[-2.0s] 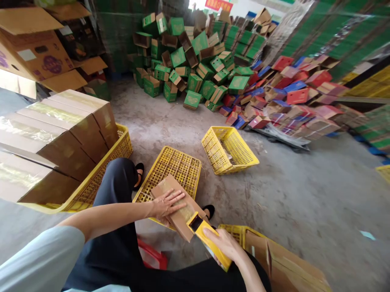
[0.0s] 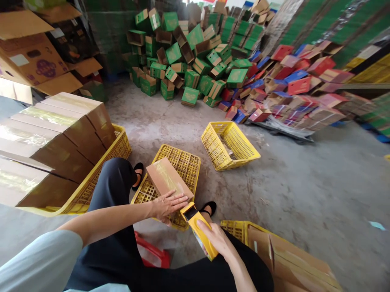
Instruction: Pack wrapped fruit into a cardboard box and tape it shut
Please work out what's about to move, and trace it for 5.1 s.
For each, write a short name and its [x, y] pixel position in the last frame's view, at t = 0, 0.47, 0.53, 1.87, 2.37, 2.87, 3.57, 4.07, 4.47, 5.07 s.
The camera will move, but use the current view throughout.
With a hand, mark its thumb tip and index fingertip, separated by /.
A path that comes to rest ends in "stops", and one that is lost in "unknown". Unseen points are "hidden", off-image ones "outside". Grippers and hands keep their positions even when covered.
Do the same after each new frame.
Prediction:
small brown cardboard box: [169, 185] [169, 185] [169, 185] hidden [183, 206] [180, 215] [171, 203] [174, 200] [176, 203] [179, 204]
yellow tape dispenser: [200, 230] [208, 243] [208, 244] [195, 229] [228, 252] [219, 243] [204, 229] [217, 244] [223, 251] [221, 247]
right hand: [197, 219]/[199, 229] [204, 231]/[208, 243] [205, 233]/[208, 245] [189, 210]/[192, 225] [214, 232]/[226, 250] [205, 223]/[224, 249] [198, 211]/[204, 233] [211, 226]/[217, 242] [217, 234]/[223, 255] [216, 232]/[222, 249]

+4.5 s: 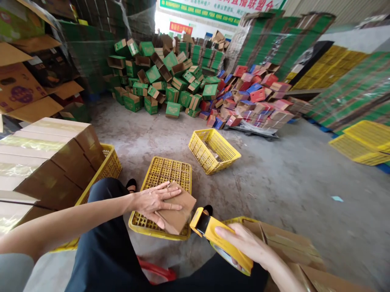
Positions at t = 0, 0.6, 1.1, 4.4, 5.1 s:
small brown cardboard box: [175, 208] [178, 208] [178, 206] [161, 210] [164, 210]
yellow tape dispenser: [222, 240] [220, 238] [233, 246] [178, 211] [179, 210]
left hand: [164, 229]/[182, 207] [174, 240]/[193, 217] [172, 234]/[190, 213] [141, 193]/[149, 190] [156, 220]/[164, 196]
right hand: [215, 226]/[223, 244] [214, 225]/[222, 241] [227, 234]/[231, 247] [171, 202]/[178, 213] [172, 200]/[179, 213]

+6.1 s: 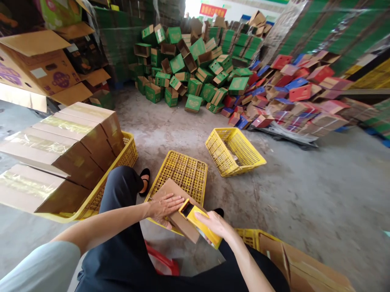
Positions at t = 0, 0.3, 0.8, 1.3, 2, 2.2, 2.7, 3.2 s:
yellow tape dispenser: [201, 223] [211, 232] [211, 233] [225, 246] [223, 248] [233, 257] [230, 255] hidden
left hand: [173, 225]/[184, 203] [173, 226]/[185, 204] [183, 235]/[195, 211] [182, 235]/[194, 211] [187, 246]/[201, 220] unknown
right hand: [196, 211]/[201, 226] [206, 220]/[211, 234] [205, 221]/[209, 233] [216, 229]/[221, 246] [215, 232]/[221, 250] [223, 239]/[228, 255] [223, 238]/[229, 257] unknown

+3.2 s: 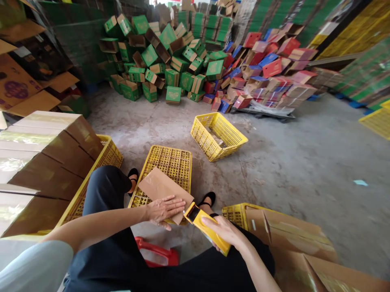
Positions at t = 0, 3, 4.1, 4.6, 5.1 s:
small brown cardboard box: [165, 194] [169, 201] [154, 196] [151, 185] [156, 184]
yellow tape dispenser: hidden [211, 232] [195, 207] [184, 193] [192, 199]
left hand: [172, 228]/[184, 206] [150, 173]/[152, 183] [146, 203]/[157, 193] [152, 212]/[163, 181] [152, 208]/[165, 182]

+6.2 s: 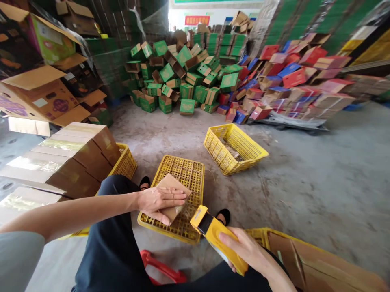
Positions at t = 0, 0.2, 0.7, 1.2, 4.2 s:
small brown cardboard box: [171, 199] [169, 201] [173, 201] [176, 201] [171, 218]
yellow tape dispenser: [219, 238] [214, 239] [209, 237] [222, 250] [181, 219]
left hand: [167, 224]/[184, 202] [166, 229]/[185, 204] [169, 233]/[187, 217] [168, 234]/[187, 217] [161, 219]/[171, 197]
right hand: [216, 229]/[216, 239] [214, 231]/[213, 239] [211, 232]/[207, 239] [225, 247]/[218, 251] [178, 208]/[184, 224]

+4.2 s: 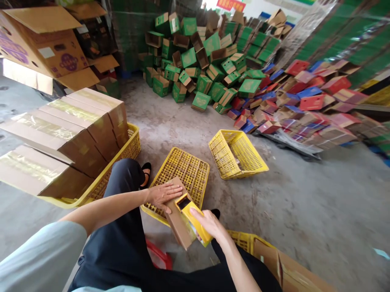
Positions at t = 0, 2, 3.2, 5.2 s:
small brown cardboard box: [181, 213] [182, 212] [184, 200] hidden
yellow tape dispenser: [194, 218] [210, 250] [221, 237] [231, 246]
left hand: [171, 212]/[183, 193] [181, 228]/[195, 220] [186, 231]/[202, 212] unknown
right hand: [192, 208]/[195, 223] [207, 234]/[208, 247] [218, 227]/[218, 237] [227, 235]/[229, 249]

